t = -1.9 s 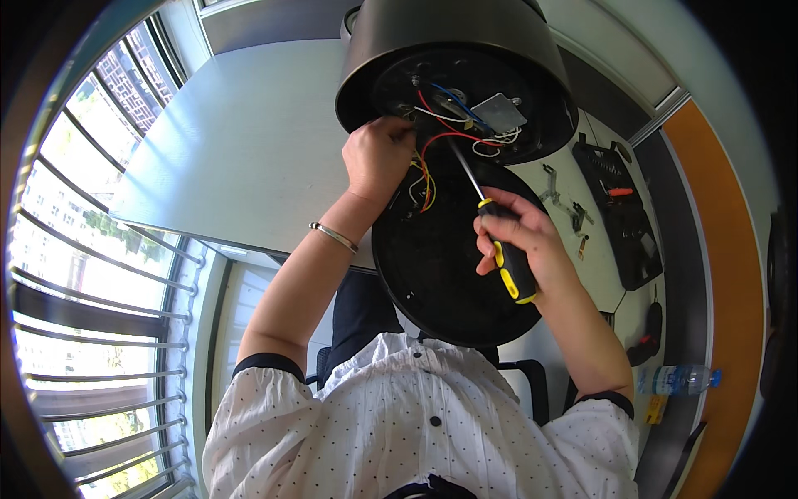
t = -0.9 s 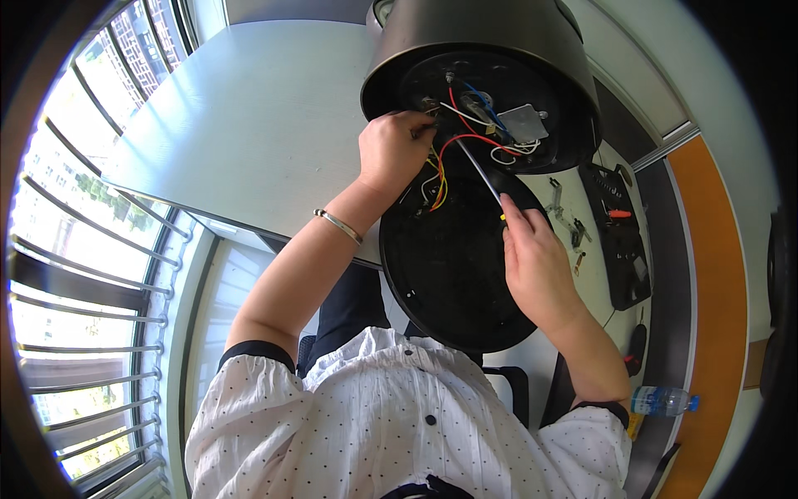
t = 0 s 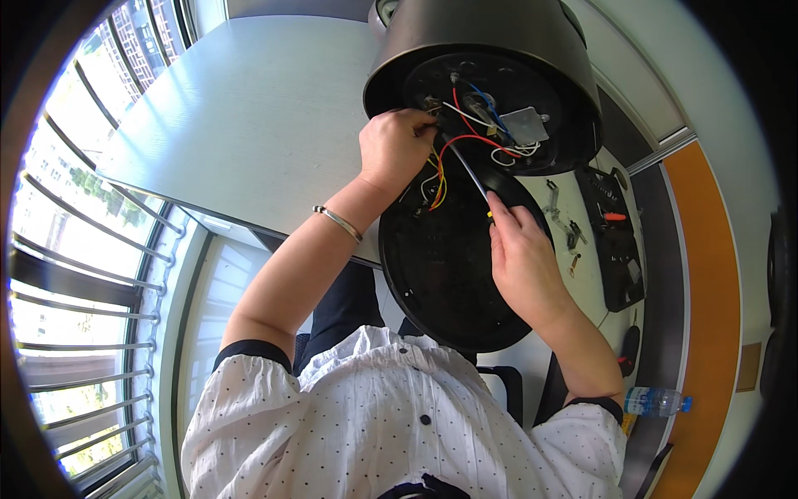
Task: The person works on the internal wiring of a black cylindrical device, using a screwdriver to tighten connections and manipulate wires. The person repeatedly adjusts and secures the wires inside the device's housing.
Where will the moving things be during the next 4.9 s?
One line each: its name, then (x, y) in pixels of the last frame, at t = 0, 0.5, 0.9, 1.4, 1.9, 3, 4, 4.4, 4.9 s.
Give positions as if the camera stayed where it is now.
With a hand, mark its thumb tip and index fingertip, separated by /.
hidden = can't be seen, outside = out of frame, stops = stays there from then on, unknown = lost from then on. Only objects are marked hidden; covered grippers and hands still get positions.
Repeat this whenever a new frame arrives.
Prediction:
black and yellow screwdriver: (494, 216) (484, 220) (482, 216) (478, 221) (475, 215) (462, 225) (485, 255) (490, 269) (492, 261)
left hand: (431, 129)/(429, 119) (431, 129)/(429, 120) (431, 129)/(430, 120) (430, 131)/(430, 122) (428, 130)/(429, 120) (425, 131)/(425, 121) (421, 130)/(418, 121) (419, 129)/(424, 121) (407, 139)/(410, 132)
right hand: (494, 231)/(491, 197) (484, 231)/(484, 202) (489, 213)/(470, 206) (477, 224)/(467, 205) (487, 215)/(467, 204) (466, 226)/(450, 205) (483, 272)/(478, 246) (490, 284)/(489, 256) (489, 278)/(490, 248)

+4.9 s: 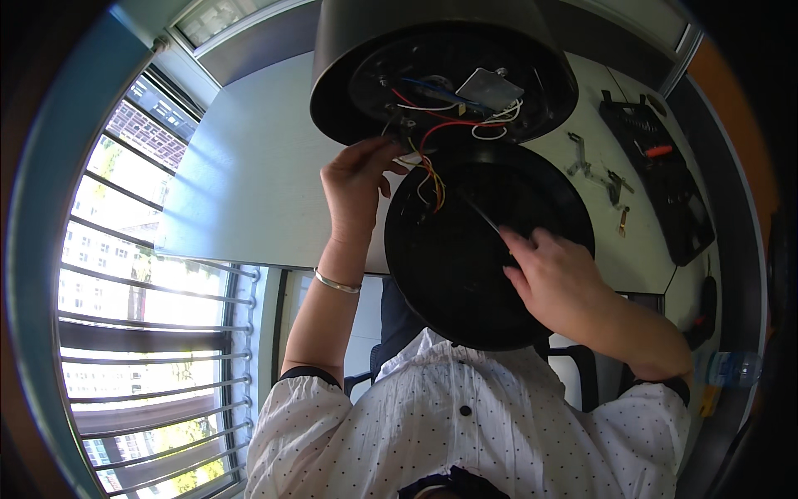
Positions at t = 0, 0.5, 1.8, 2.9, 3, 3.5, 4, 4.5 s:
bundle of yellow, red and white wires: (423, 158) (426, 160) (424, 174) (426, 180) (426, 180) (426, 181) (427, 180) (423, 171)
left hand: (389, 150)/(391, 141) (396, 149)/(397, 142) (405, 154)/(407, 146) (411, 157)/(408, 149) (410, 158)/(408, 150) (412, 161)/(409, 153) (404, 160)/(403, 155) (403, 157)/(401, 155)
right hand: (515, 265)/(510, 231) (435, 153)/(434, 133) (426, 146)/(416, 142) (430, 151)/(417, 146) (430, 152)/(417, 147) (431, 155)/(421, 151) (425, 161)/(417, 153) (424, 158)/(420, 153)

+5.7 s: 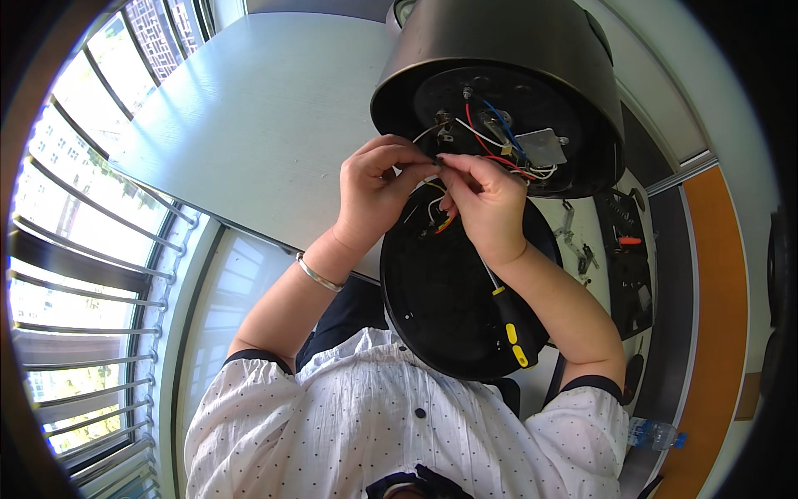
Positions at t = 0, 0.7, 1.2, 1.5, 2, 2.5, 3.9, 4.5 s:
bundle of yellow, red and white wires: (440, 191) (442, 192) (440, 192) (443, 188) (437, 175) (433, 176) (439, 179) (441, 180)
left hand: (429, 168)/(426, 164) (428, 170)/(432, 157) (425, 167)/(427, 159) (431, 158)/(435, 152) (429, 146)/(439, 142) (427, 145)/(442, 142) (425, 142)/(430, 133) (429, 143)/(431, 135)
right hand: (443, 171)/(441, 158) (447, 170)/(444, 163) (443, 176)/(441, 166) (447, 174)/(447, 166) (446, 184)/(444, 163) (443, 189)/(442, 173) (447, 155)/(444, 146) (450, 153)/(444, 146)

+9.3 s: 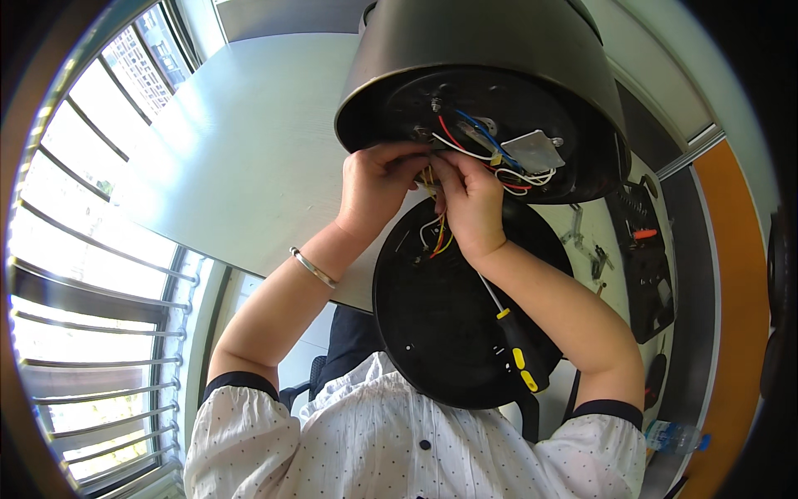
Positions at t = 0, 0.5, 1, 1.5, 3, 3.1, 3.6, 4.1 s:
black and yellow screwdriver: (504, 314) (504, 314) (504, 314) (505, 310) (478, 268) (477, 270) (469, 268) (443, 269)
right hand: (437, 163)/(430, 160) (436, 163)/(430, 156) (443, 196)/(448, 166) (506, 331)/(514, 298) (469, 270)/(480, 238) (468, 270)/(479, 238) (455, 271)/(464, 244) (457, 252)/(434, 241)

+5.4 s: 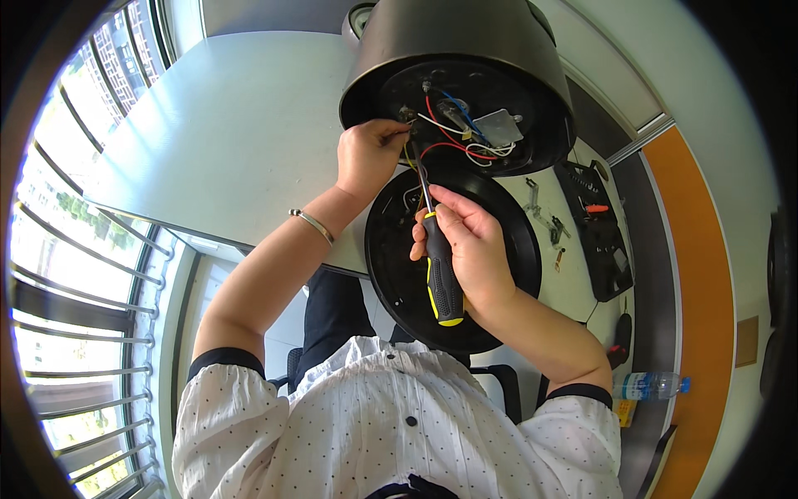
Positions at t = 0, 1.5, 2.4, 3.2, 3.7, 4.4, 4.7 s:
black and yellow screwdriver: (431, 221) (463, 244) (454, 231) (447, 228) (442, 229) (446, 224) (437, 221)
right hand: (440, 205)/(427, 187) (450, 205)/(438, 222) (428, 185)/(421, 216) (423, 174)/(410, 205) (422, 180)/(410, 205) (431, 168)/(418, 181) (428, 170)/(411, 181)

